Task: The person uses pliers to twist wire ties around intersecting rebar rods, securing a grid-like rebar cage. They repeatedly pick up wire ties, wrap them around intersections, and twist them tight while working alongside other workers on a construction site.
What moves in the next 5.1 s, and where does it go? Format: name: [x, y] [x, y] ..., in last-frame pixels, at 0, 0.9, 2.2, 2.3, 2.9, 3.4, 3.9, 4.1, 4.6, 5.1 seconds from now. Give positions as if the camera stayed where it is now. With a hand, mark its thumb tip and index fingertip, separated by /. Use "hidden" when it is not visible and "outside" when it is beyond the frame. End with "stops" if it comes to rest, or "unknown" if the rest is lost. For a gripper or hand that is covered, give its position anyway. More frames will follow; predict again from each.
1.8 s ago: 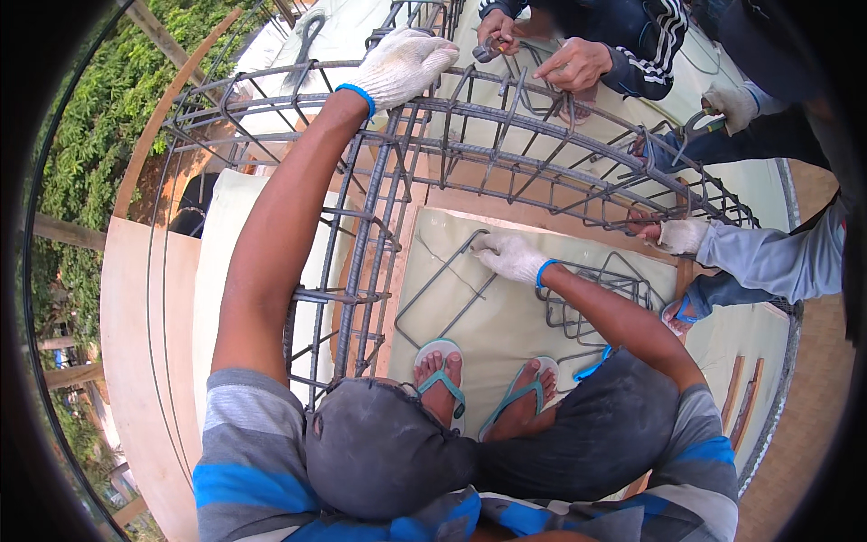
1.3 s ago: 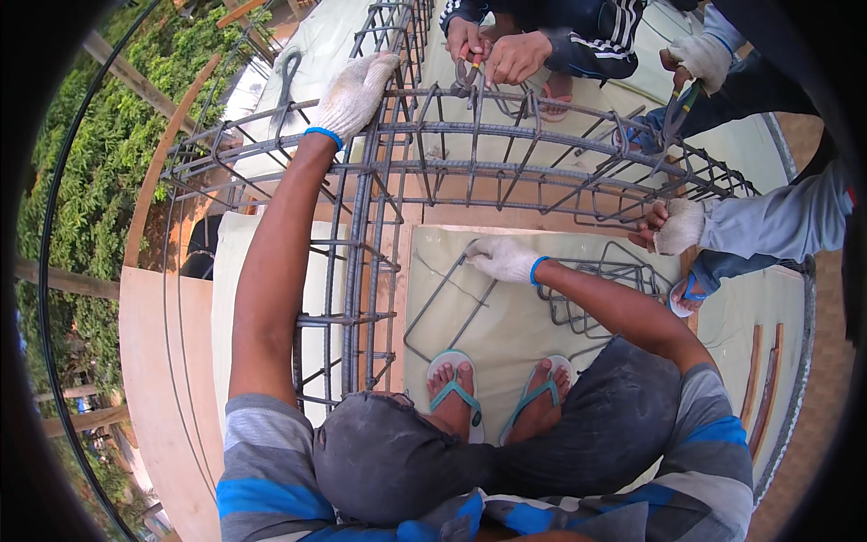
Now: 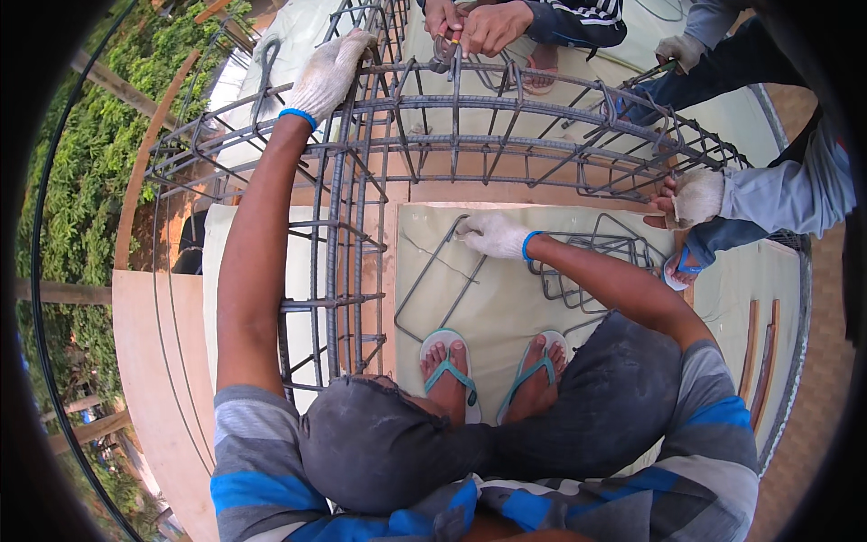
hooked rebar stirrup: [455, 115] [455, 115] [456, 102] [460, 97] [456, 111] [461, 120] [460, 122] [460, 119] [422, 121] [422, 121]
left hand: [359, 39]/[370, 41] [362, 41]/[370, 49] [393, 55]/[390, 43] [395, 55]/[392, 43] [398, 54]/[393, 43] [483, 76]/[447, 65] [477, 64]/[453, 73] [479, 63]/[453, 65] [346, 59]/[334, 50] [297, 74]/[292, 66]
right hand: [466, 237]/[461, 231] [400, 126]/[407, 83] [436, 112]/[461, 102] [438, 116]/[460, 119] [440, 144]/[459, 112] [434, 161]/[466, 135] [443, 162]/[461, 167] [441, 164]/[460, 148] [439, 142]/[435, 125] [443, 51]/[433, 38]

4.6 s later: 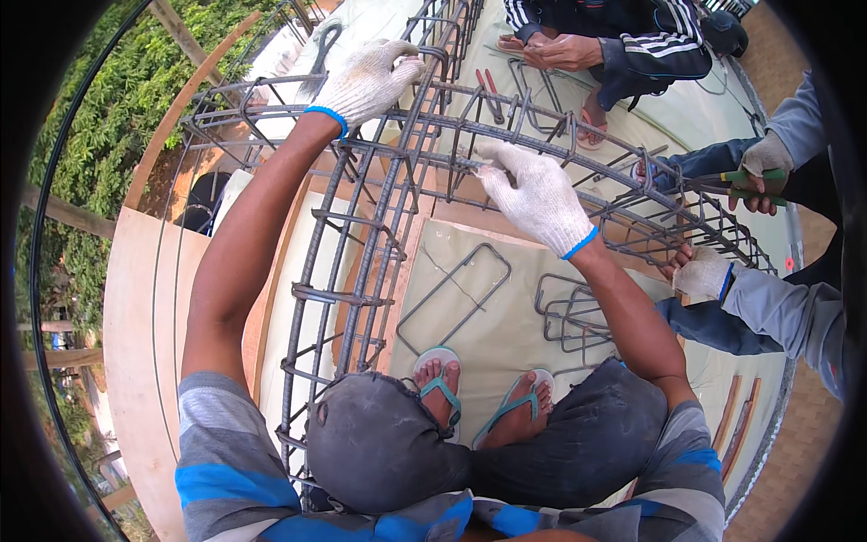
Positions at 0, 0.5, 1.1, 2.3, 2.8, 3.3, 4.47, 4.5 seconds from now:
thin wire tie: [454, 280] [454, 280] [454, 280] [454, 280] hidden hidden [542, 250] [533, 245]
left hand: [423, 66]/[411, 54] [372, 66]/[366, 57] [328, 109]/[323, 103] [470, 110]/[464, 76] [450, 99]/[446, 63] [471, 105]/[491, 68] [547, 272]/[546, 270] [546, 267]/[544, 267]
right hand: [492, 171]/[490, 153] [518, 87]/[512, 71] [535, 115]/[545, 103] [484, 257]/[485, 248] [458, 296]/[462, 296] [473, 328]/[464, 329] [522, 289]/[502, 274] [520, 291]/[502, 277]

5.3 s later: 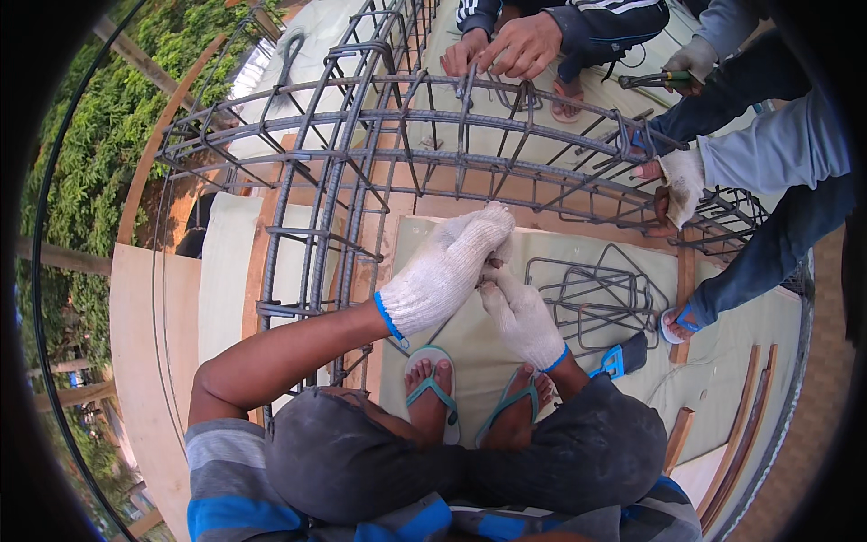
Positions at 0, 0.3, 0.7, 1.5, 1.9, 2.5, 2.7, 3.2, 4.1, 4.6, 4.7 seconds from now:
thin wire tie: [503, 256] [501, 267] [459, 319] [470, 225] [474, 226] [491, 257] [514, 249] [493, 242] [506, 279] [506, 273] [505, 298]
rectangular rebar stirrup: [433, 318] [433, 318] [433, 318] [433, 318] [433, 318] [464, 329] [463, 332] [458, 333] [479, 312] stops
pale green sheet: [481, 332] [481, 332] [481, 332] [481, 332] [481, 332] [519, 344] [521, 336] [520, 333] [501, 327] [514, 306] [511, 346]
left hand: [495, 208]/[491, 253] [478, 199]/[471, 243] [473, 227]/[461, 266] [467, 202]/[458, 226] [447, 217]/[443, 213] [485, 290]/[474, 290] [485, 293]/[477, 285] [462, 260]/[462, 250] [416, 229]/[411, 227] [444, 194]/[450, 203] [441, 190]/[454, 199]
right hand: [491, 291]/[487, 284] [521, 276]/[506, 270] [463, 360]/[452, 375] [492, 269]/[483, 255] [491, 245]/[491, 238] [510, 285]/[510, 282] [542, 275]/[540, 271] [502, 268]/[501, 259] [511, 310]/[525, 308] [533, 285]/[540, 282] [526, 300]/[533, 296]

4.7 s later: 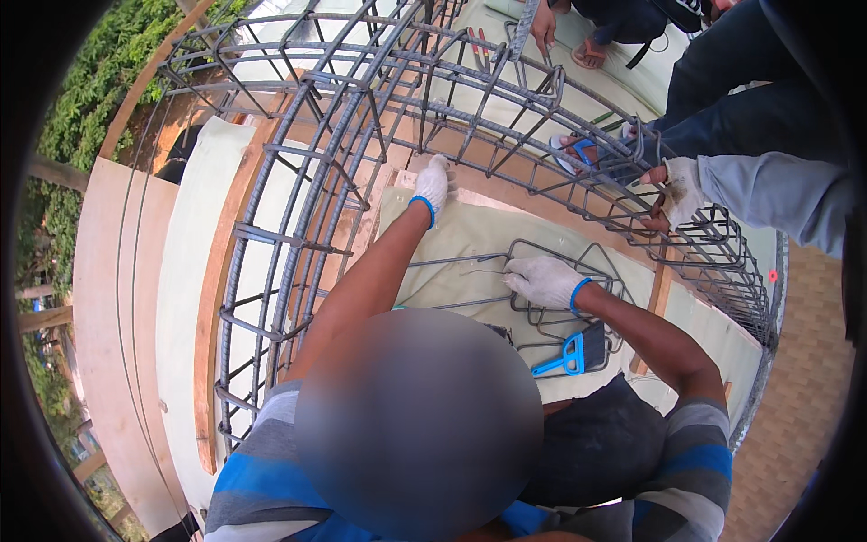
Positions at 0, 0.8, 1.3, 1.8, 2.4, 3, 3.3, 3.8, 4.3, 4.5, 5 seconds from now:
thin wire tie: [485, 271] [466, 279] [487, 272] [481, 276] [511, 256] [475, 285] stops
hooked rebar stirrup: [455, 96] [455, 96] [487, 101] [440, 89] [453, 97] [457, 102] [467, 111] [467, 111] [467, 111] [467, 111] [468, 100]
left hand: [442, 153]/[451, 165] [451, 151]/[459, 164] [457, 131]/[471, 140] [440, 125]/[455, 135] [447, 137]/[452, 132] [449, 155]/[445, 143] [445, 193]/[432, 176] [456, 209]/[445, 188] [452, 182]/[434, 163] [460, 167]/[440, 149] [466, 142]/[460, 136]
right hand: [507, 276]/[513, 275] [487, 271]/[489, 265] [498, 270]/[502, 267] [505, 263]/[503, 260] [532, 247]/[530, 249] [610, 241]/[610, 245] [638, 234]/[646, 240] stops

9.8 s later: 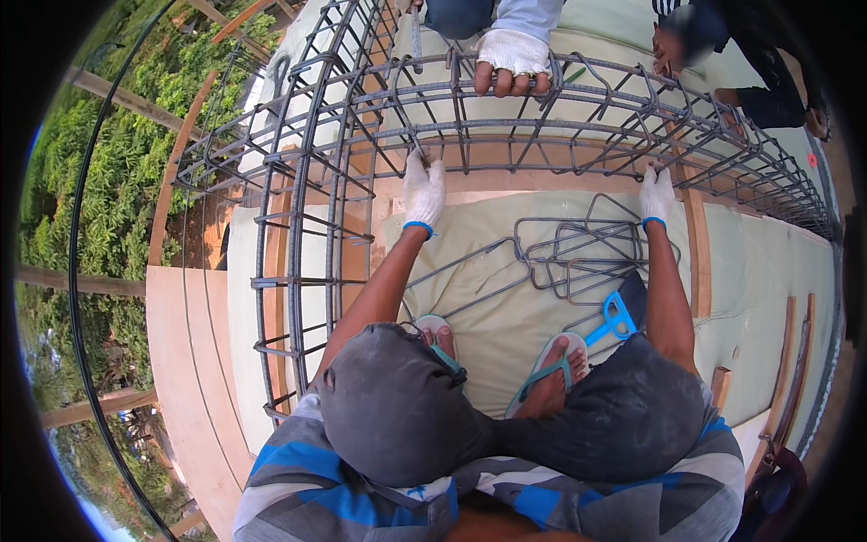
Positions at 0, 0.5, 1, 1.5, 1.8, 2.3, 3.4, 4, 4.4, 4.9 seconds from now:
thin wire tie: [490, 278] [490, 278] [490, 278] [490, 278] [490, 278] [490, 278] [488, 273] [500, 221] [500, 184] [458, 177]
left hand: [439, 163]/[427, 153] [441, 163]/[428, 151] [442, 162]/[428, 150] [442, 162]/[428, 149] [440, 163]/[427, 151] [438, 162]/[425, 151] [430, 169]/[421, 159] [409, 146]/[402, 140] [373, 79]/[365, 72] [382, 55]/[372, 59]
right hand: [650, 167]/[655, 166] [652, 167]/[659, 167] [653, 167]/[660, 167] [654, 168]/[660, 166] [652, 167]/[658, 164] [651, 167]/[657, 165] [507, 267]/[508, 262] [516, 234]/[518, 229] [510, 206]/[508, 204] [469, 189]/[462, 187]

